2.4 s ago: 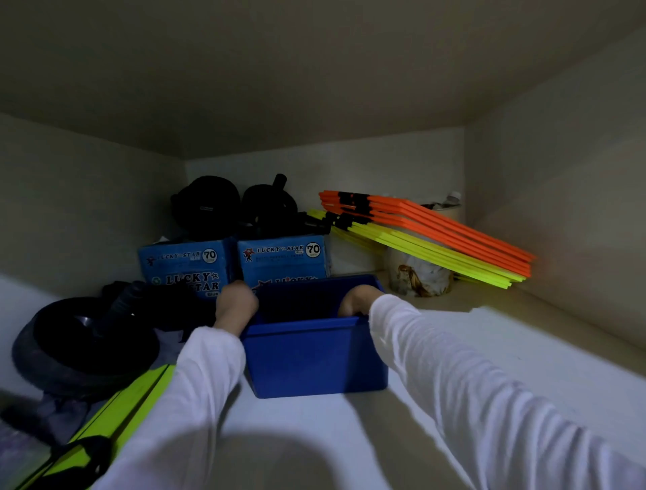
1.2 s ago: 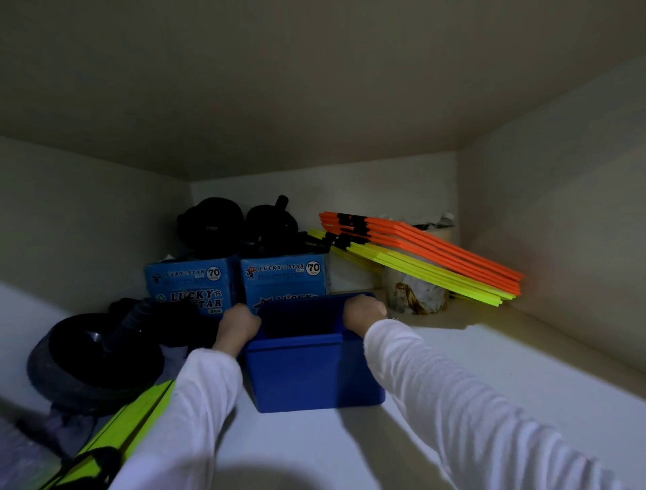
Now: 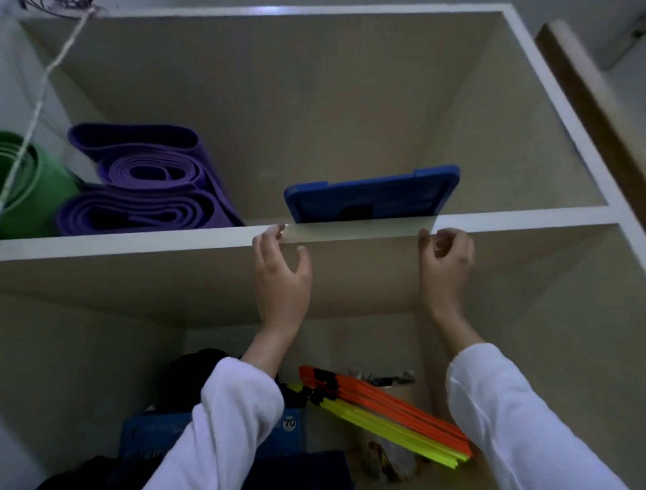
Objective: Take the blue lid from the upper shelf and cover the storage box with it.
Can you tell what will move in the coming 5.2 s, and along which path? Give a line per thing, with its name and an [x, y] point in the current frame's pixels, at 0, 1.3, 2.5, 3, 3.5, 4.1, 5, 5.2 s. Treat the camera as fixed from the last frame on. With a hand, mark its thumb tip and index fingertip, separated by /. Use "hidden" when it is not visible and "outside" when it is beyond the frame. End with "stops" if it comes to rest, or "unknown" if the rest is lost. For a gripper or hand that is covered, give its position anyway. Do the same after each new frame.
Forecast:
blue plastic lid with handle: [371, 200] [365, 168] [322, 380] [312, 438] [309, 448] [296, 420] [279, 476] [283, 480]
left hand: [297, 244]/[281, 225] [258, 198]/[228, 160] [203, 370]/[200, 331] [241, 374]/[245, 341] [264, 369]/[269, 368] [223, 403]/[226, 407] [209, 484]/[202, 487] [217, 486]/[207, 489]
right hand: [429, 229]/[440, 231] [474, 146]/[484, 133] [426, 357]/[423, 331] [384, 366]/[388, 353] [350, 364]/[354, 357] [355, 423]/[354, 435] [343, 472]/[341, 482] [346, 471]/[347, 480]

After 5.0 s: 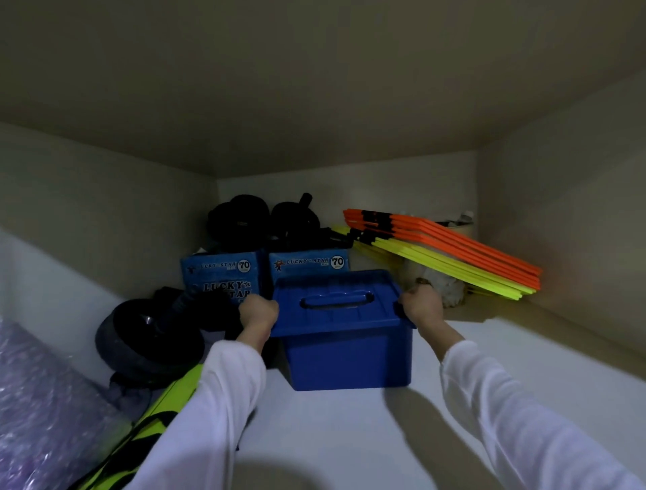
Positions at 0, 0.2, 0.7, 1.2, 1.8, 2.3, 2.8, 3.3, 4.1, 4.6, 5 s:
left hand: [272, 307]/[266, 309] [279, 309]/[270, 311] [283, 313]/[276, 314] [288, 315]/[275, 312] [288, 315]/[273, 311] [289, 317]/[272, 311] [290, 316]/[274, 313] [290, 316]/[281, 316] [291, 316]/[278, 312] [289, 315]/[279, 315] [290, 308]/[285, 317]
right hand: [406, 300]/[405, 308] [408, 299]/[409, 306] [406, 299]/[413, 305] [406, 298]/[409, 300] [408, 292]/[407, 303] [400, 301]/[401, 301] [398, 304]/[399, 306] [399, 301]/[404, 303] [397, 291]/[399, 302] [395, 293]/[398, 297] [390, 289]/[400, 302]

